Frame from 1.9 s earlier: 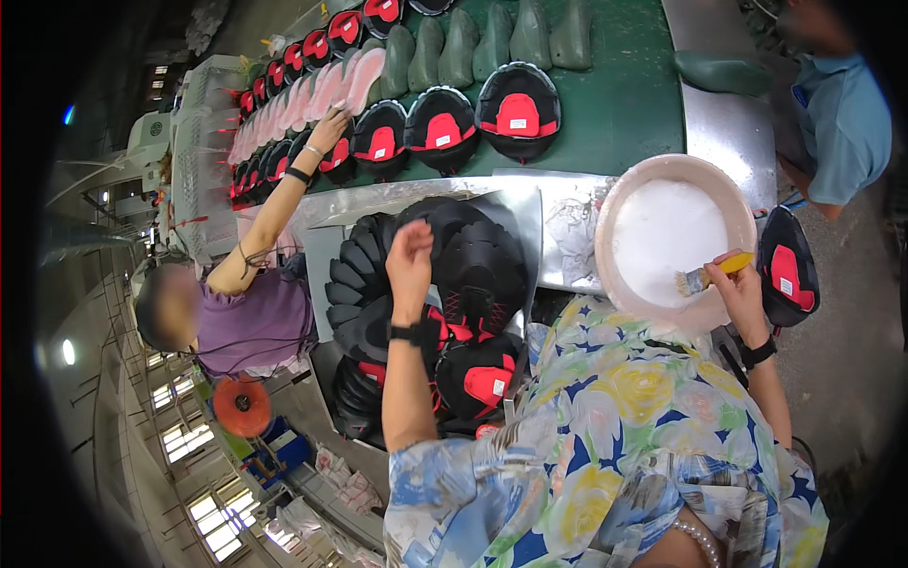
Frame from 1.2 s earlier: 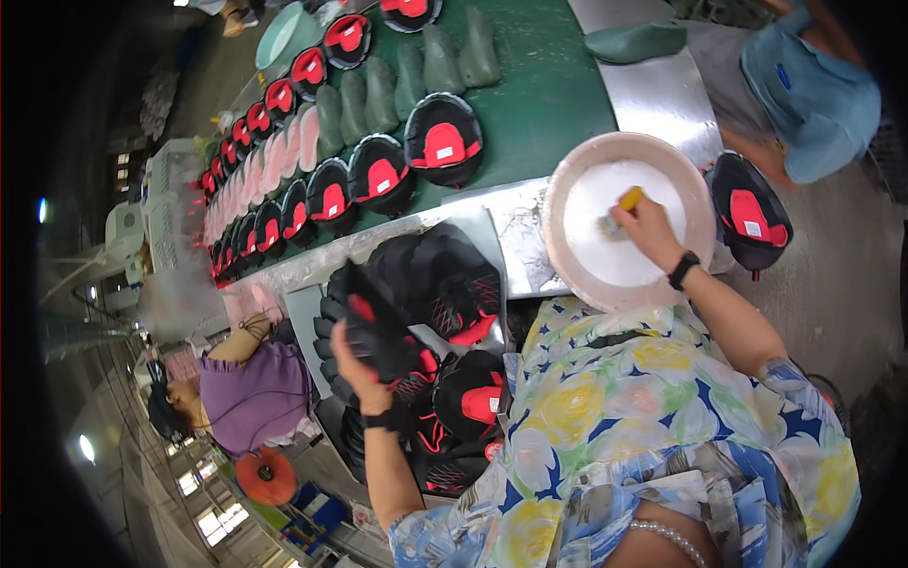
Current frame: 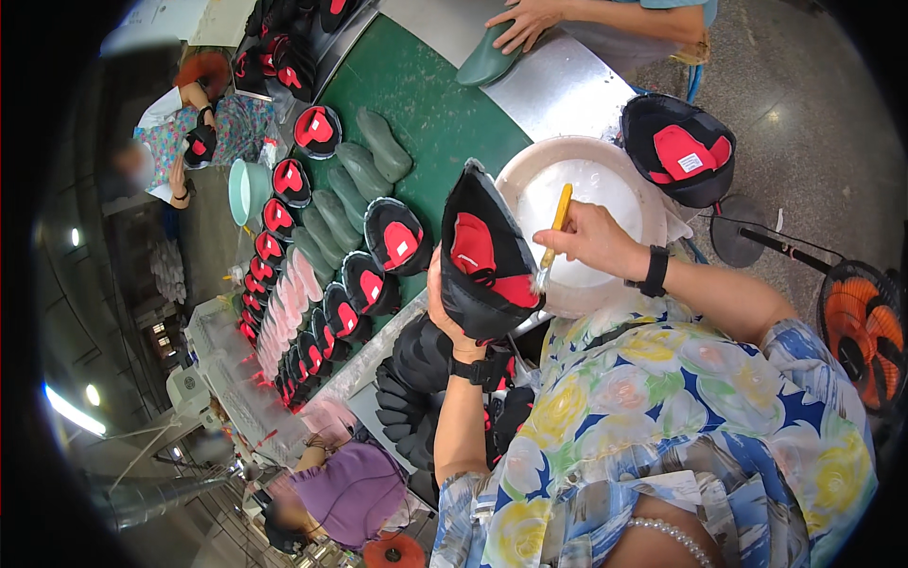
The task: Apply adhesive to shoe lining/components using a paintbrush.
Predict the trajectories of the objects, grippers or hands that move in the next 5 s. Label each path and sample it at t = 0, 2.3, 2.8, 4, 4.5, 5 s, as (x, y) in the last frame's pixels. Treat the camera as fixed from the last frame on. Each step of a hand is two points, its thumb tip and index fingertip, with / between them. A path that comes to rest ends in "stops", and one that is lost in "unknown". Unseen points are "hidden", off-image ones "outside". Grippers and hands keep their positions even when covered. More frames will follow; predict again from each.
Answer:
yellow-handled paintbrush: (555, 236) (644, 198) (633, 191) (602, 207) (608, 167) (615, 130)
black shoe upper with red lining: (482, 256) (450, 189) (433, 196) stops
black shoe upper with red lining: (475, 345) (475, 345) (475, 345) (391, 370) (484, 277) (519, 219)
left hand: (467, 273)/(440, 251) (487, 205)/(486, 201) (457, 353)/(447, 334) (367, 386)/(355, 371) (454, 296)/(459, 280) (506, 231)/(498, 206)
right hand: (539, 239)/(558, 237) (638, 201)/(644, 193) (627, 189)/(632, 183) (602, 222)/(601, 209) (608, 180)/(609, 166) (603, 139)/(618, 132)

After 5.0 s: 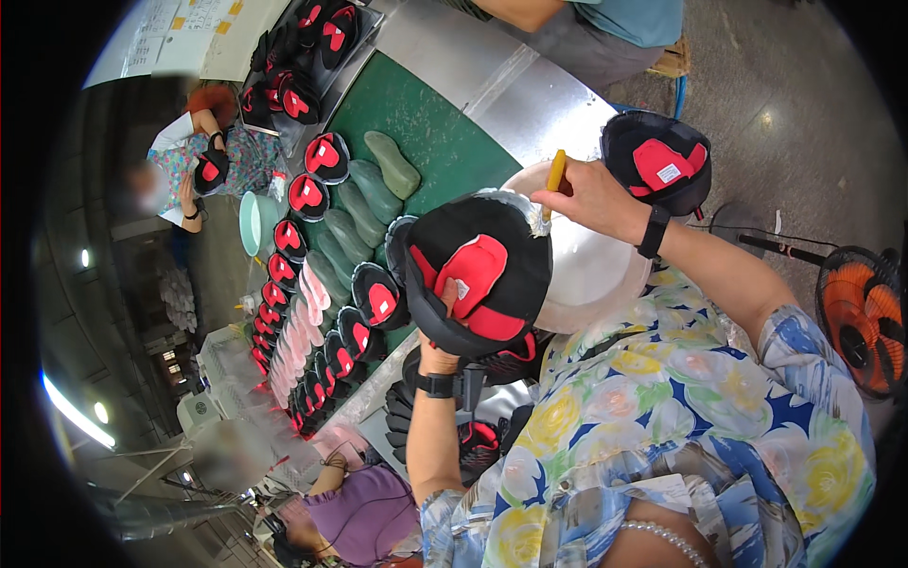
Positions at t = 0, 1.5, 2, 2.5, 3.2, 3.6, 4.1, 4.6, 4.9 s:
yellow-handled paintbrush: (550, 189) (533, 215) (527, 199) (540, 276) (622, 229) (617, 211) (565, 239) (572, 186) (551, 171)
black shoe upper with red lining: (475, 277) (522, 291) (516, 294) (473, 265) (446, 221) (443, 205) stops
black shoe upper with red lining: (508, 356) (508, 356) (508, 356) (508, 356) (508, 356) (510, 326) (466, 349) (470, 308) (493, 256)
left hand: (457, 293)/(452, 269) (499, 295)/(504, 273) (490, 294)/(484, 277) (455, 279)/(446, 267) (485, 244)/(484, 239) (508, 307)/(487, 288) (440, 359)/(432, 344) (411, 301)/(397, 286) (444, 250)/(424, 232)
right hand: (537, 200)/(556, 189) (534, 231)/(538, 215) (530, 223)/(535, 202) (540, 278)/(539, 264) (617, 232)/(622, 225) (610, 212)/(617, 207) (563, 254)/(565, 243) (571, 200)/(574, 190) (546, 189)/(555, 172)

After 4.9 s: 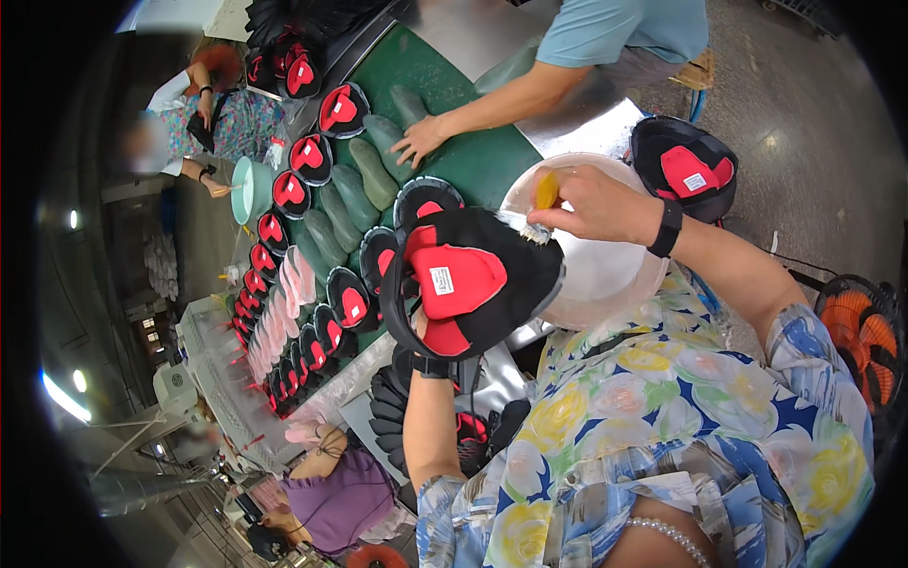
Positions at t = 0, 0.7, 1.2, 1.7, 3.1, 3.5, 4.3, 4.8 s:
yellow-handled paintbrush: (543, 204) (561, 253) (514, 241) (549, 202) (656, 190) (650, 190) (606, 194) (617, 195)
black shoe upper with red lining: (472, 281) (472, 274) (528, 306) (517, 280) (496, 170) (487, 171) (475, 164) (475, 164)
black shoe upper with red lining: (415, 368) (415, 368) (415, 368) (415, 368) (415, 368) (415, 368) (455, 350) (486, 301)
left hand: (423, 269)/(403, 247) (451, 271)/(417, 247) (475, 268)/(496, 246) (483, 254)/(502, 232) (528, 205)/(537, 200) (509, 196)/(521, 194) (463, 365)/(453, 343) (460, 319)/(437, 291)
right hand: (535, 224)/(547, 205) (542, 253)/(547, 255) (516, 265)/(508, 245) (545, 224)/(550, 201) (650, 193)/(655, 186) (645, 192)/(650, 187) (598, 198)/(608, 195) (615, 210)/(614, 201)

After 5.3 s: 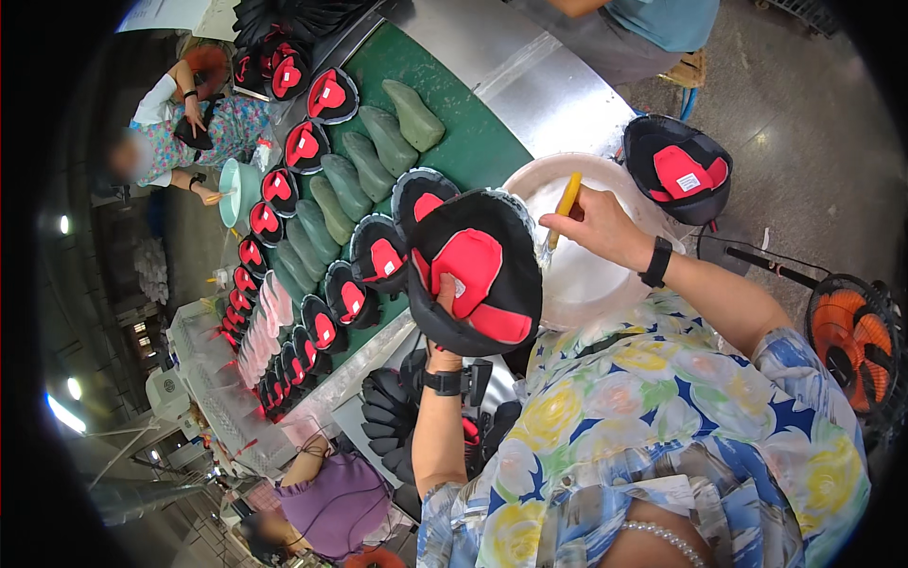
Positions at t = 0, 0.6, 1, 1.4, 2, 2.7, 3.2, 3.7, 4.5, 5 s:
yellow-handled paintbrush: (562, 213) (568, 237) (520, 248) (511, 223) (537, 208) (566, 260) (582, 157) (639, 194) (656, 191) (597, 202)
black shoe upper with red lining: (475, 273) (475, 257) (525, 306) (542, 295) (520, 295) (470, 249) (453, 237) (458, 191) (470, 167) (470, 167)
black shoe upper with red lining: hidden hidden hidden hidden hidden hidden hidden (436, 368) (436, 368) (466, 351)
left hand: (452, 278)/(429, 251) (422, 290)/(418, 260) (513, 295)/(514, 274) (516, 284)/(510, 260) (489, 282)/(474, 256) (451, 265)/(430, 248) (429, 260)/(422, 243) (473, 217)/(459, 211) (499, 237)/(473, 215) (468, 362)/(461, 342)
right hand: (544, 223)/(564, 217) (552, 238)/(561, 237) (520, 271)/(516, 251) (511, 244)/(510, 224) (544, 230)/(542, 209) (563, 258)/(565, 244) (571, 168)/(580, 157) (632, 196)/(639, 188) (651, 190)/(653, 186) (591, 205)/(598, 202)

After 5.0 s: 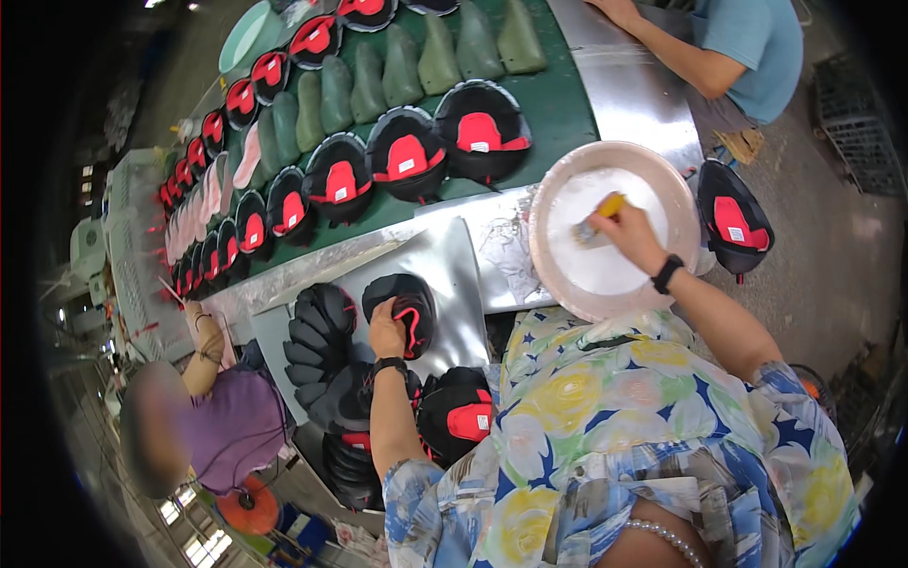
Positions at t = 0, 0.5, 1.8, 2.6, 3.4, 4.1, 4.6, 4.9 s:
yellow-handled paintbrush: (599, 217) (638, 209) (672, 206) (673, 191) (731, 196) (714, 229) (699, 224) (684, 226)
black shoe upper with red lining: (400, 312) (443, 266) (589, 245) (664, 258) (541, 149) (557, 109) stops
black shoe upper with red lining: (384, 402) (384, 402) (384, 402) (384, 402) (384, 402) (384, 402) (384, 402) (422, 369)
left hand: (393, 320)/(392, 296) (382, 278)/(376, 256) (487, 224)/(499, 197) (561, 229)/(577, 202) (502, 168)/(499, 146) (555, 182)/(538, 170) (364, 348)/(320, 369) (417, 375)/(376, 362)
right hand: (592, 218)/(599, 218) (629, 222)/(636, 215) (661, 214)/(664, 204) (663, 202)/(665, 186) (729, 198)/(728, 194) (710, 230)/(713, 228) (695, 222)/(698, 219) (681, 224)/(683, 221)

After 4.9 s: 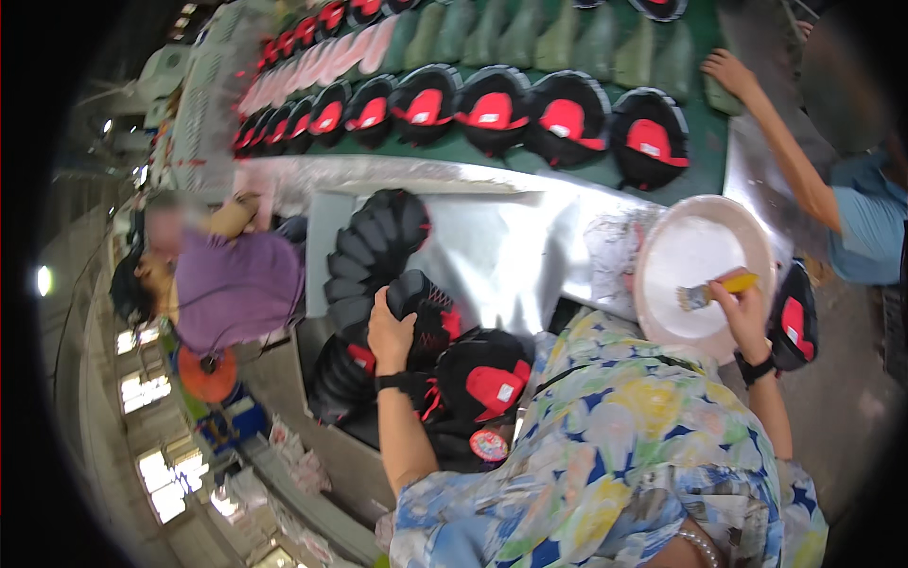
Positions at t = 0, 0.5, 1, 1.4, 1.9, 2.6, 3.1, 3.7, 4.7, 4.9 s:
yellow-handled paintbrush: (717, 290) (721, 297) (669, 264) (735, 271) (781, 254) (735, 279) (777, 278) (758, 257) (792, 288) (785, 310)
black shoe upper with red lining: (421, 312) (527, 219) (540, 214) (615, 261) (725, 270) (775, 255) (726, 298) (744, 292) (676, 188) (669, 162)
left hand: (413, 316)/(381, 287) (517, 258)/(527, 219) (510, 217)/(520, 183) (548, 214)/(548, 175) (654, 200)/(650, 172) (680, 212)/(674, 169) (668, 268)/(675, 251) (677, 260)/(683, 247) (610, 192)/(597, 166) (619, 196)/(625, 183)
right hand: (714, 287)/(718, 285) (719, 295)/(722, 294) (671, 264)/(675, 263) (728, 279)/(733, 273) (768, 261)/(776, 256) (734, 274)/(727, 276) (767, 296)/(777, 282) (751, 269)/(755, 262) (788, 289)/(790, 287) (783, 307)/(786, 305)

